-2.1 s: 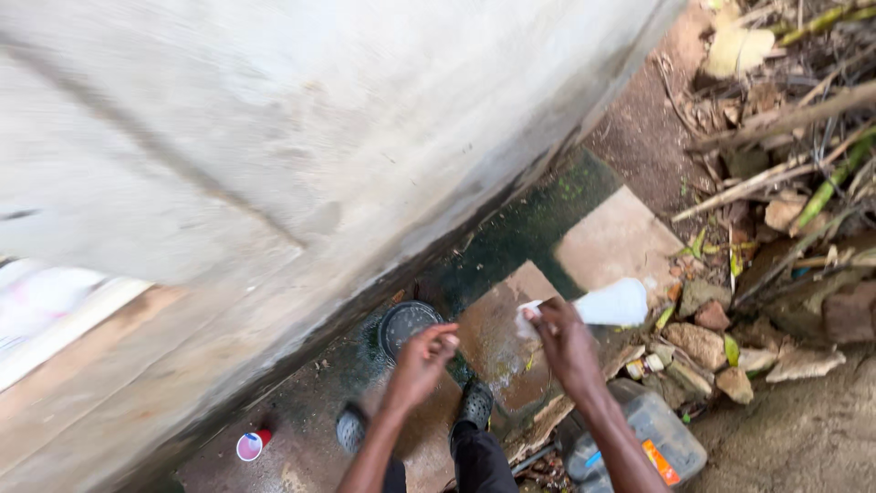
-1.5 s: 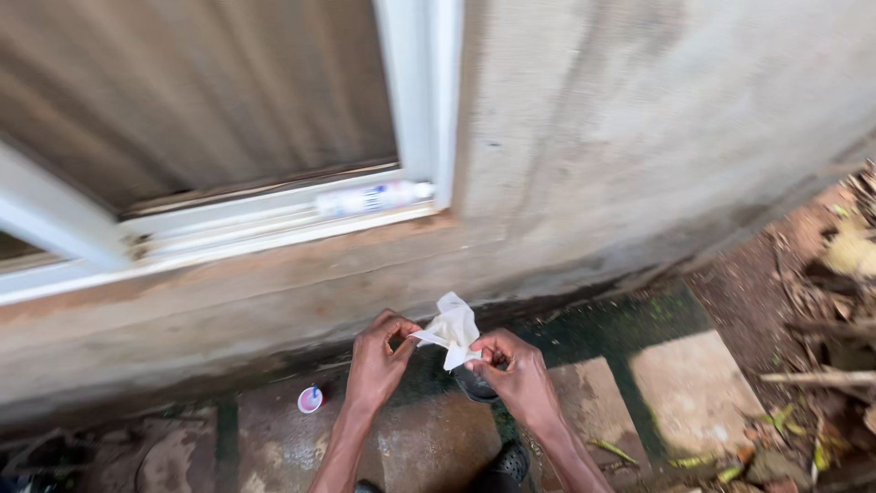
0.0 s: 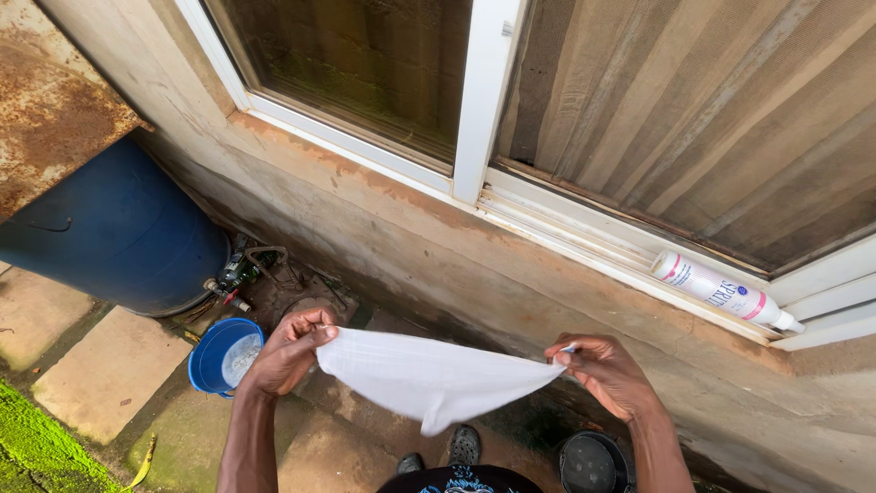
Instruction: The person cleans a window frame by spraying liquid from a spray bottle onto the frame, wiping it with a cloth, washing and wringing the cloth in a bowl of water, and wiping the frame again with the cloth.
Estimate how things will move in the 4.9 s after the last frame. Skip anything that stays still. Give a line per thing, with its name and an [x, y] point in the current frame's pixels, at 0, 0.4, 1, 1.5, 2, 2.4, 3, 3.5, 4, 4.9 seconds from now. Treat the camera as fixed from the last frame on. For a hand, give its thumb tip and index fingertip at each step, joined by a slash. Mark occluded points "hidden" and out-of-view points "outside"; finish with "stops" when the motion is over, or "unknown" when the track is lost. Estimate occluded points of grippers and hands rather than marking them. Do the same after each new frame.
white cloth: [435, 379] [455, 332] [413, 332] [402, 299] [419, 294] [423, 306] [400, 332] [422, 325] [414, 313] [425, 300]
left hand: [339, 329]/[334, 338] [384, 298]/[383, 312] [421, 297]/[421, 290] [401, 267]/[398, 277] [383, 252]/[378, 270] [400, 263]/[438, 286] [366, 283]/[409, 299] [392, 310]/[397, 317] [379, 296]/[358, 287] [358, 262]/[375, 250]
right hand: [553, 359]/[544, 352] [531, 310]/[529, 310] [426, 304]/[427, 288] [423, 321]/[433, 310] [451, 302]/[460, 299] [469, 250]/[472, 247] [450, 315]/[440, 329] [457, 310]/[451, 313] [450, 314]/[459, 320] [466, 290]/[499, 268]

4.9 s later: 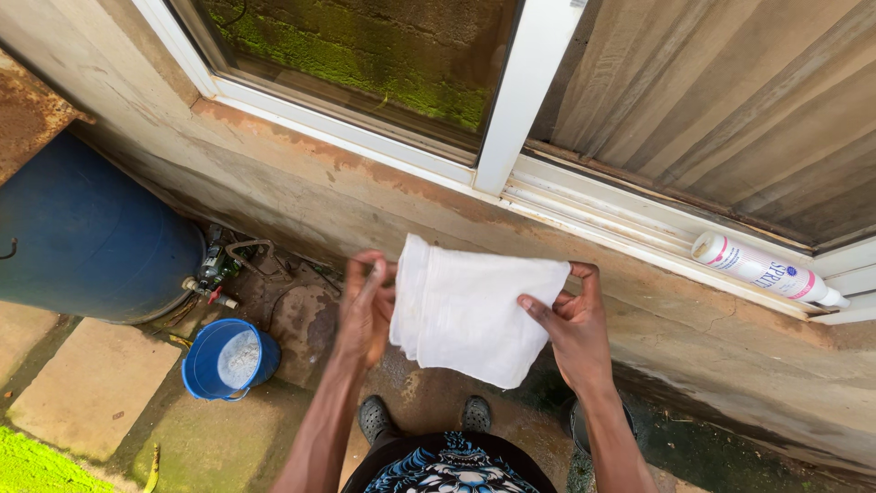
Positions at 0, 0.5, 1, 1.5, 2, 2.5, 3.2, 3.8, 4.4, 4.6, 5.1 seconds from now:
white cloth: [472, 312] [474, 328] [455, 333] [459, 344] [472, 341] [458, 345] [473, 304] [485, 174] [533, 75] [517, 116] outside
left hand: [391, 276]/[401, 255] [446, 337]/[451, 318] [431, 335]/[423, 314] [406, 305]/[427, 298] [441, 333]/[449, 315] [464, 331]/[468, 314] [461, 278]/[466, 275] [467, 181]/[463, 176] [516, 87]/[513, 85] [506, 120]/[500, 119] outside
right hand: [524, 302]/[554, 273] [535, 307]/[536, 297] [506, 337]/[502, 331] [520, 317]/[510, 317] [520, 325]/[511, 300] [471, 339]/[461, 329] [497, 292]/[487, 288] [495, 197]/[490, 173] [523, 118]/[528, 99] [516, 145]/[521, 127] outside

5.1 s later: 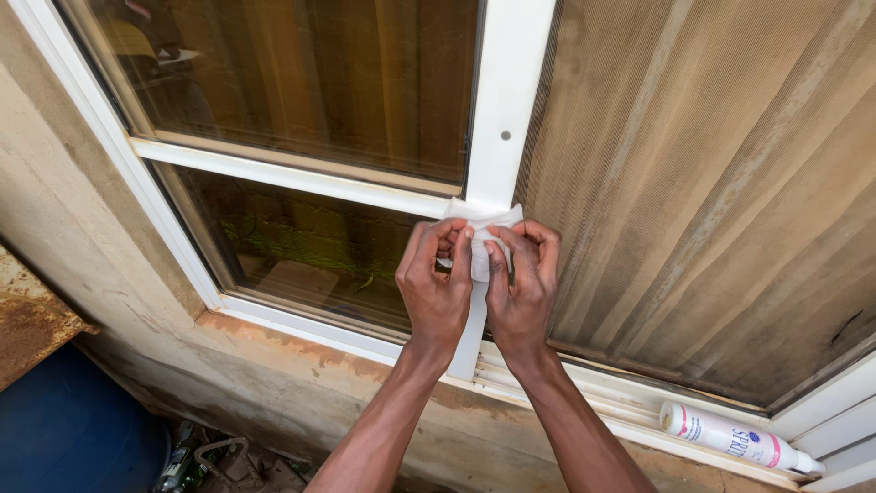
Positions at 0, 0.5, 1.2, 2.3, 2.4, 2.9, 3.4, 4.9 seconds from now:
white cloth: [482, 233] [472, 284] [481, 199] outside outside outside [507, 153] outside
left hand: [465, 244]/[462, 238] [464, 299]/[454, 281] [477, 221]/[476, 185] outside outside outside [495, 201]/[509, 141] [591, 143]/[555, 90]
right hand: [491, 258]/[494, 243] [481, 305]/[481, 285] [495, 226]/[496, 197] outside [523, 16]/outside outside [509, 205]/[519, 161] [552, 55]/outside

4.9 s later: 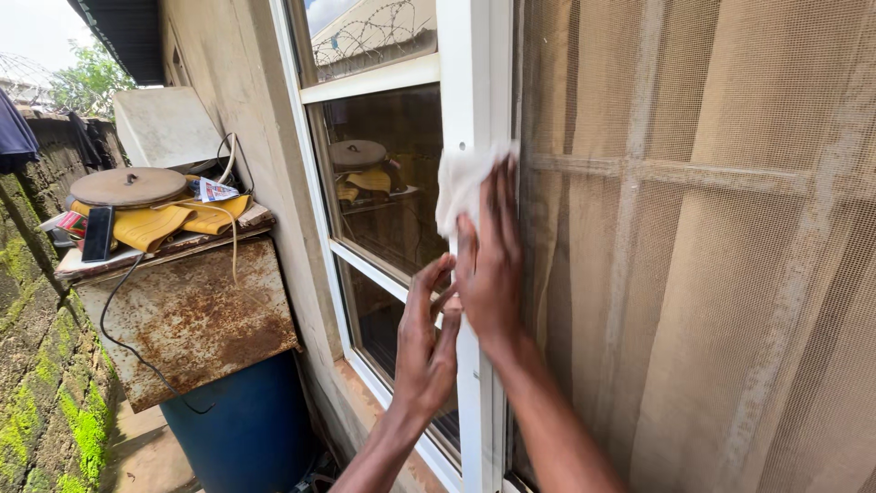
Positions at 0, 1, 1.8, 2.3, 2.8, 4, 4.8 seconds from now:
white cloth: [465, 189] [484, 464] outside [502, 492] outside [498, 371] [477, 84]
left hand: [457, 294]/[446, 253] [463, 400]/[455, 384] [477, 450]/[464, 429] [491, 473]/[467, 446] [491, 474]/[465, 448] [487, 472]/[463, 447] [466, 139]/[455, 97]
right hand: [467, 230]/[494, 186] [486, 478]/[496, 453] outside outside/[507, 492] outside/[503, 480] [484, 398]/[501, 367] [474, 137]/[489, 78]

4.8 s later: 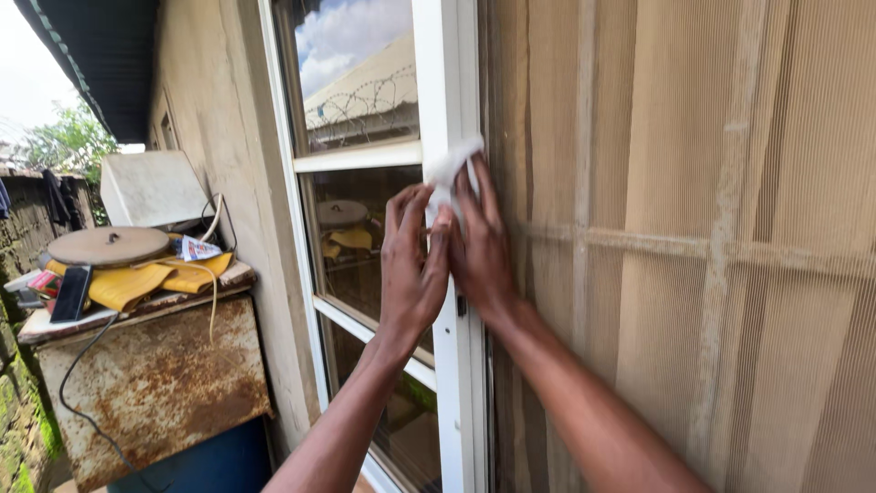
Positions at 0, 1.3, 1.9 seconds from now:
white cloth: [450, 171] [458, 43] [478, 287]
left hand: [442, 216]/[433, 182] [447, 128]/[429, 59] [450, 242]/[435, 198]
right hand: [449, 212]/[460, 167] [467, 61]/[468, 55] [487, 276]/[474, 278]

